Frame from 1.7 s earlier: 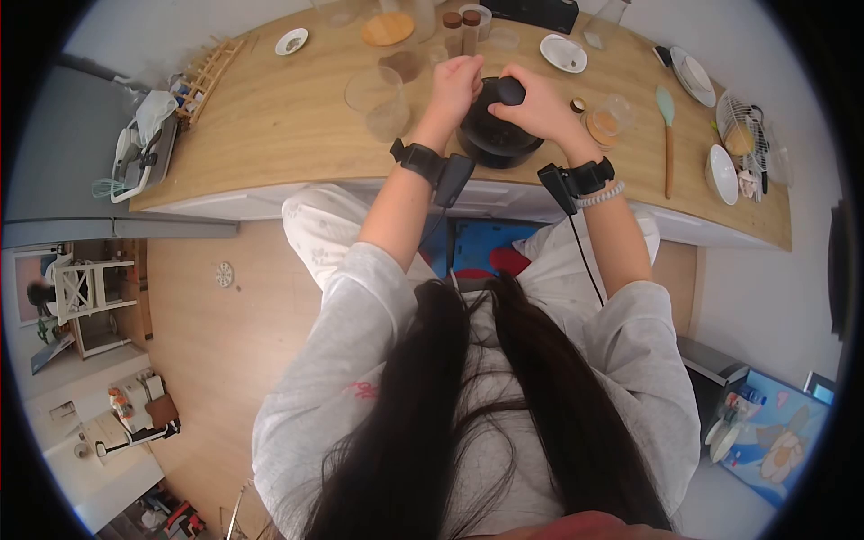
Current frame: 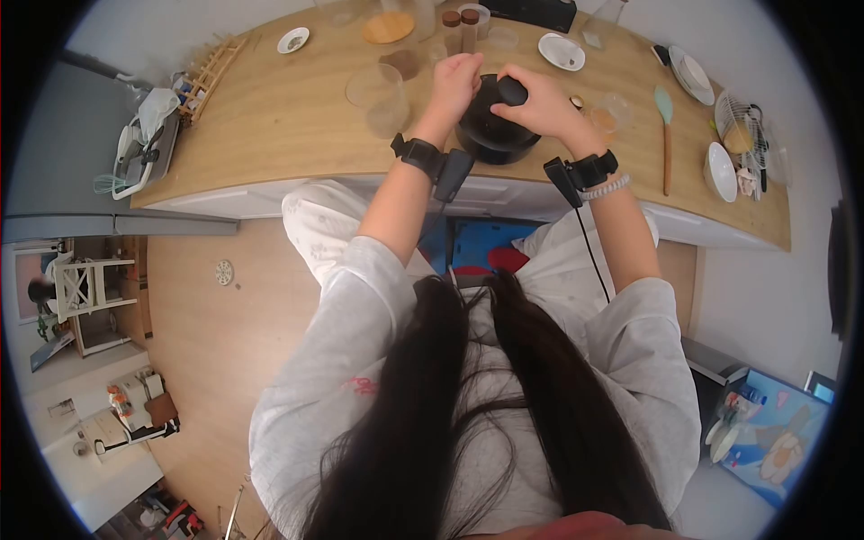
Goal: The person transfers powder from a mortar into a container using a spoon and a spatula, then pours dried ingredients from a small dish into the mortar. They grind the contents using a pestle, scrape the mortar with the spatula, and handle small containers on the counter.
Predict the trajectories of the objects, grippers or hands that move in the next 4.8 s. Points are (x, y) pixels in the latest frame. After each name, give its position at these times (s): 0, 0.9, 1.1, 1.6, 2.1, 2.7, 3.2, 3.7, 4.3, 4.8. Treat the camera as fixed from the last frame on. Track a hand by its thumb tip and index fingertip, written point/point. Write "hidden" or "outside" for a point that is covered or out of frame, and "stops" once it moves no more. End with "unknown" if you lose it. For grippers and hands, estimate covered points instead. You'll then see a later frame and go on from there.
black stone pestle: (509, 99) (512, 84) (522, 79) (509, 96) (502, 99) (501, 95) (520, 95) (530, 107) (552, 108) (510, 105)
right hand: (498, 110)/(506, 87) (497, 95)/(508, 72) (505, 83)/(522, 64) (496, 103)/(505, 80) (495, 107)/(502, 83) (493, 104)/(501, 81) (506, 103)/(517, 81) (525, 107)/(538, 93) (571, 106)/(572, 110) (501, 104)/(513, 83)

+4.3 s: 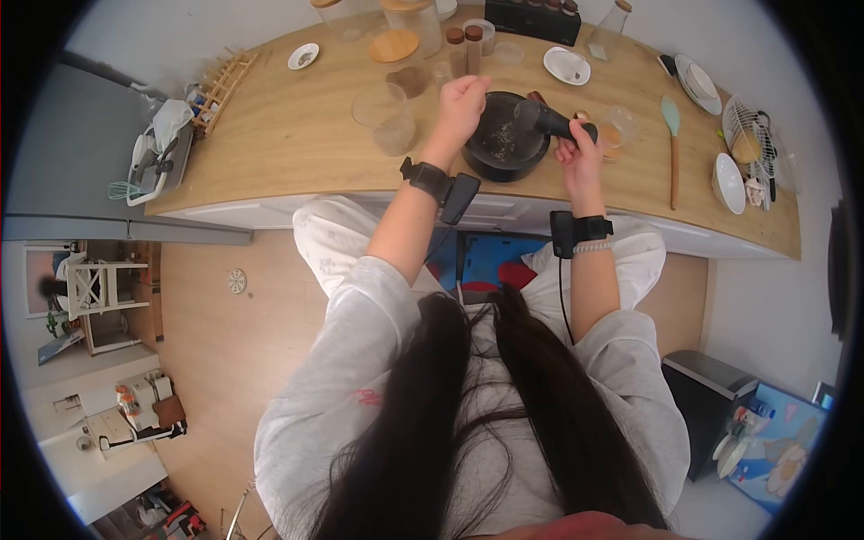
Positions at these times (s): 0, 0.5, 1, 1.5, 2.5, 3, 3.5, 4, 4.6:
black stone pestle: (555, 124) (512, 123) (519, 102) (511, 116) (523, 105) (515, 115) (514, 105) (502, 111) (514, 109)
right hand: (573, 122)/(575, 126) (503, 123)/(515, 101) (504, 113)/(515, 93) (500, 125)/(509, 100) (503, 108)/(520, 91) (501, 122)/(513, 101) (497, 115)/(511, 94) (491, 120)/(503, 97) (499, 113)/(515, 92)

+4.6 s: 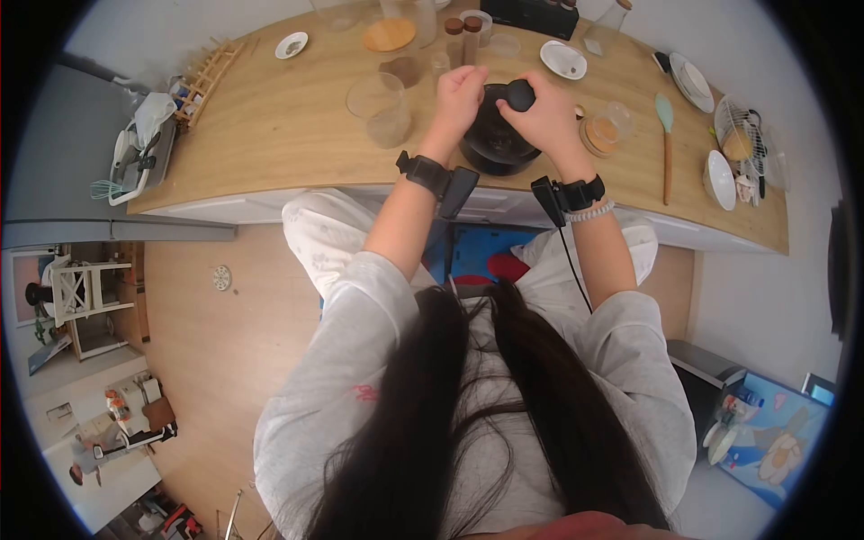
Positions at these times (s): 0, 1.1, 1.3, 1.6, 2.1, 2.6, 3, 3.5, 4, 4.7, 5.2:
right hand: (501, 106)/(517, 85) (503, 105)/(516, 89) (500, 102)/(513, 86) (500, 105)/(510, 84) (494, 107)/(510, 85) (494, 114)/(503, 89) (498, 120)/(504, 92) (501, 118)/(510, 93) (501, 112)/(511, 88) (504, 117)/(514, 92) (498, 119)/(498, 93)

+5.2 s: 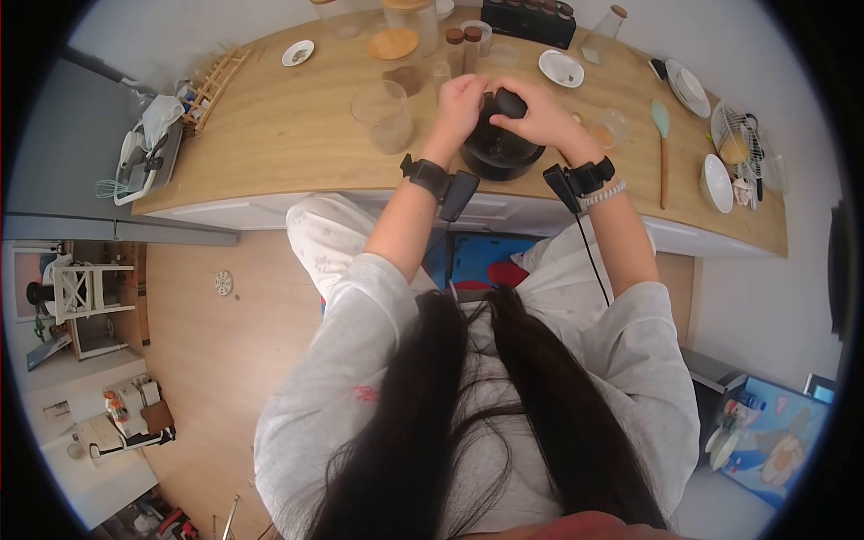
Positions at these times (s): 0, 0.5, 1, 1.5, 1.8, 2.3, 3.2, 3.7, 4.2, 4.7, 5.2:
black stone pestle: (509, 109) (499, 115) (505, 103) (512, 97) (517, 104) (523, 104) (526, 108) (513, 135) (525, 123) (522, 122) (511, 118)
right hand: (496, 125)/(496, 100) (498, 125)/(497, 102) (498, 112)/(505, 90) (497, 111)/(504, 88) (501, 115)/(511, 96) (506, 112)/(519, 93) (508, 118)/(520, 99) (502, 139)/(513, 117) (504, 128)/(522, 110) (511, 128)/(524, 108) (501, 122)/(513, 100)

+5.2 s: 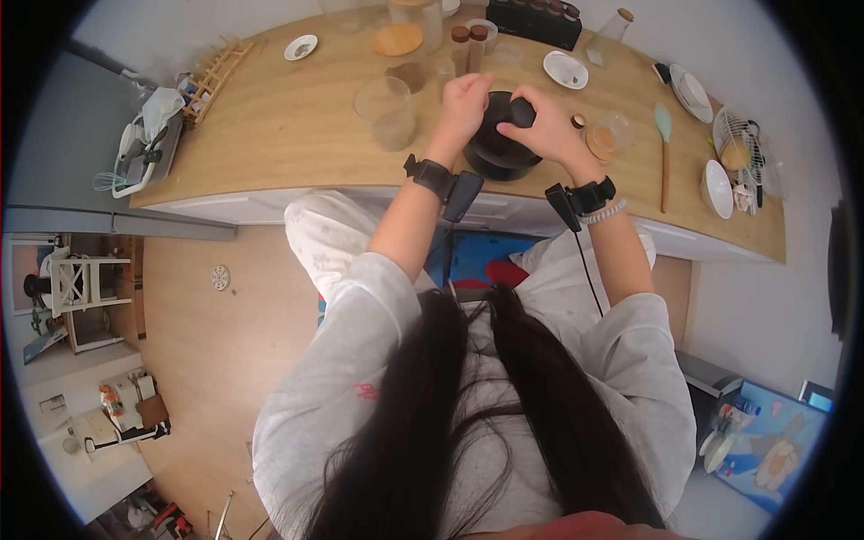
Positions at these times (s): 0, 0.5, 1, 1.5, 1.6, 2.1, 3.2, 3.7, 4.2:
black stone pestle: (517, 119) (537, 129) (540, 147) (558, 145) (559, 145) (557, 139) (496, 125) (476, 139) (473, 141)
left hand: (488, 77)/(486, 100) (490, 77)/(485, 98) (493, 78)/(488, 99) (492, 79)/(488, 100) (491, 79)/(488, 101) (491, 77)/(486, 98) (514, 139)/(508, 126) (483, 152)/(477, 128) (481, 154)/(474, 133)
right hand: (508, 122)/(520, 101) (517, 137)/(534, 121) (537, 147)/(554, 146) (582, 151)/(566, 161) (582, 151)/(567, 161) (585, 141)/(584, 156) (510, 151)/(501, 165) (572, 153)/(578, 140) (560, 152)/(569, 135)

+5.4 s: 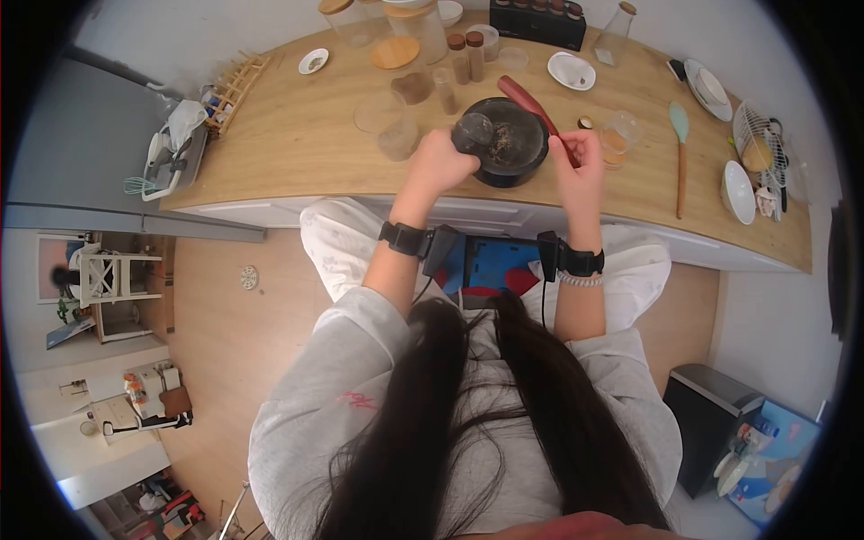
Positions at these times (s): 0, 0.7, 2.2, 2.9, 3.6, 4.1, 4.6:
dark red spatula: (541, 116) (511, 133) (511, 148) (516, 148) (516, 150) (524, 156) (536, 148)
right hand: (554, 140)/(563, 137) (534, 156)/(533, 139) (537, 164)/(537, 152) (537, 168)/(537, 158) (543, 171)/(543, 161) (544, 172)/(544, 163) (557, 167)/(557, 156)

